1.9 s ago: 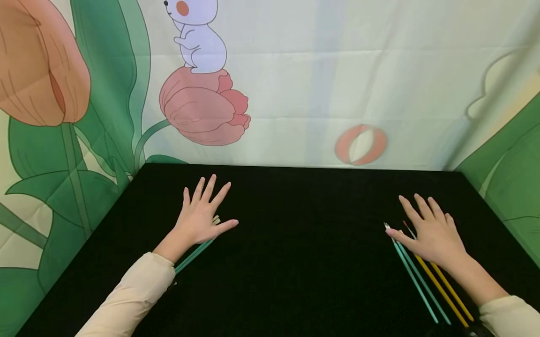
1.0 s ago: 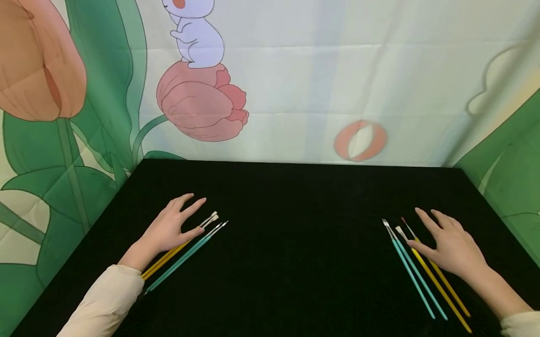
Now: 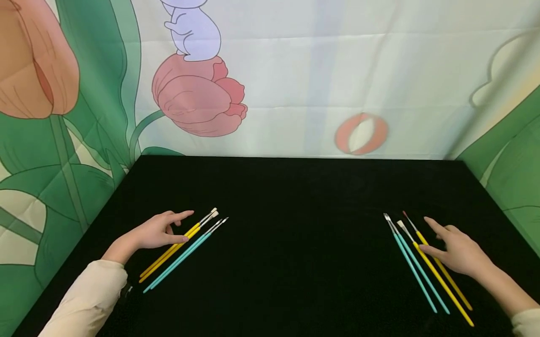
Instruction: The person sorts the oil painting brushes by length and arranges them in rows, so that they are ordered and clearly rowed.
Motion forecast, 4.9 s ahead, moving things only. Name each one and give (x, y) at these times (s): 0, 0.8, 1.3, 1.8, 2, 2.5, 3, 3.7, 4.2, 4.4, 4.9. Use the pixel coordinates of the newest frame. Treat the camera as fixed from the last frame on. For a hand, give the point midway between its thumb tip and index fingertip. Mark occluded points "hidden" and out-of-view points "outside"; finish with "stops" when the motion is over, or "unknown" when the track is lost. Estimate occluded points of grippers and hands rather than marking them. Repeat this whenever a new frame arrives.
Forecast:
short yellow brush with white bristles: (181, 241) (180, 241) (181, 242) (179, 241) (179, 238) (180, 231) (187, 224) (198, 218) (205, 216) (208, 215) (217, 210)
short yellow brush with brown bristles: (436, 260) (433, 260) (433, 260) (437, 261) (438, 261) (437, 257) (434, 252) (427, 241) (422, 238) (420, 236) (414, 232)
left hand: (197, 220) (194, 230) (193, 233) (187, 232) (190, 230) (196, 215) (200, 214) (210, 208) (216, 206) (220, 205) (227, 201)
right hand: (409, 227) (409, 237) (411, 237) (413, 238) (414, 238) (413, 236) (411, 230) (407, 221) (403, 217) (402, 216) (397, 213)

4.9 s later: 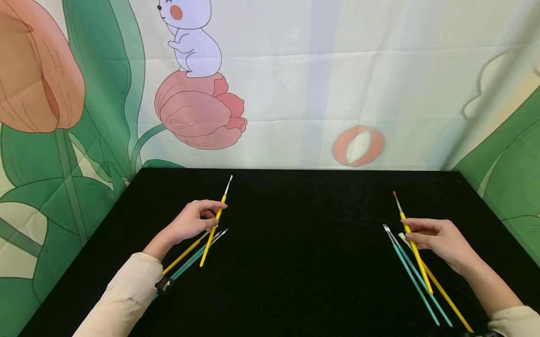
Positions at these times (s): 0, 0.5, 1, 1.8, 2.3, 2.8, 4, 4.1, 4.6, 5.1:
short yellow brush with white bristles: (217, 220) (228, 215) (235, 213) (242, 201) (250, 193) (259, 191) (270, 189) (270, 189) (272, 191) (276, 194)
short yellow brush with brown bristles: (413, 242) (409, 239) (402, 234) (395, 220) (389, 216) (383, 217) (376, 217) (374, 216) (370, 213) (365, 209)
left hand: (227, 211) (237, 207) (244, 203) (250, 191) (257, 183) (265, 181) (275, 179) (276, 180) (276, 183) (280, 186)
right hand: (395, 222) (392, 219) (385, 215) (382, 203) (375, 199) (371, 200) (363, 200) (362, 200) (358, 197) (354, 194)

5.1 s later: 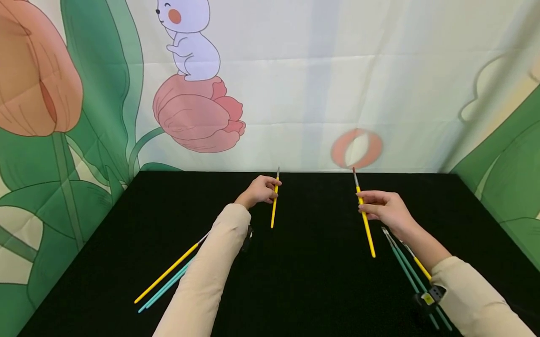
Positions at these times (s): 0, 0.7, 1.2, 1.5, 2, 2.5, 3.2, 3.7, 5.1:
short yellow brush with brown bristles: (364, 212) (351, 205) (340, 201) (333, 202) (326, 200) (319, 200) (310, 197) (306, 199) (295, 203)
right hand: (353, 197) (340, 190) (331, 188) (324, 189) (319, 188) (312, 187) (304, 185) (301, 188) (291, 192)

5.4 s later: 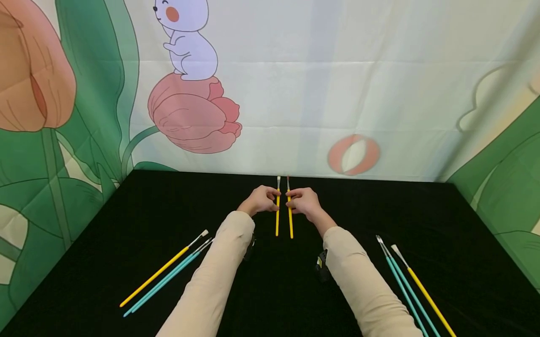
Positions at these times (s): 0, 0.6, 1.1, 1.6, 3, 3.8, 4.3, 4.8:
left hand: (279, 199) (279, 199) (279, 197) (279, 195) (275, 200) (265, 211) (253, 215) (241, 218)
right hand: (285, 196) (284, 195) (286, 195) (291, 194) (305, 204) (323, 213) (332, 221) (345, 226)

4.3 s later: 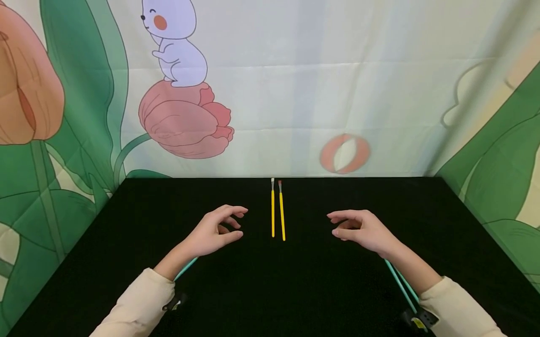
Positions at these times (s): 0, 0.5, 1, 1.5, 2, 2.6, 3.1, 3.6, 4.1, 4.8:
left hand: (248, 217) (236, 221) (225, 223) (214, 225) (201, 229) (191, 239) (187, 249) (186, 256) stops
right hand: (326, 220) (338, 224) (353, 226) (365, 227) (376, 230) (384, 236) (389, 250) (395, 261) (397, 264) (401, 261)

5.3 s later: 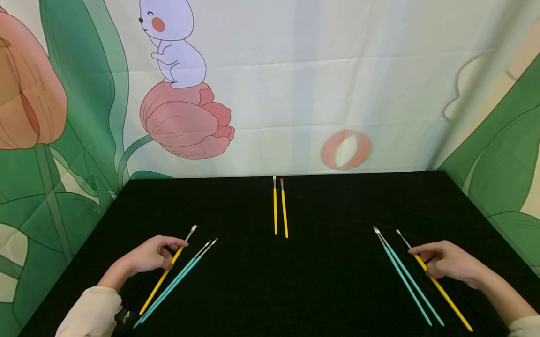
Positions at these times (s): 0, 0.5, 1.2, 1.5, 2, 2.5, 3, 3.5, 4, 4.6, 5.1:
long yellow brush with white bristles: (169, 269) (171, 264) (175, 257) (178, 253) (185, 247) (191, 243) (197, 238) (204, 233) (207, 228) (211, 224) (212, 218)
long yellow brush with white bristles: (434, 280) (431, 277) (425, 270) (422, 270) (416, 266) (412, 263) (407, 262) (403, 260) (400, 260) stops
left hand: (189, 249) (191, 244) (191, 236) (193, 234) (198, 228) (204, 225) (209, 221) (215, 217) (217, 213) (221, 208) (221, 203)
right hand: (406, 253) (405, 251) (403, 245) (400, 244) (395, 241) (390, 238) (387, 236) (383, 235) (380, 235) stops

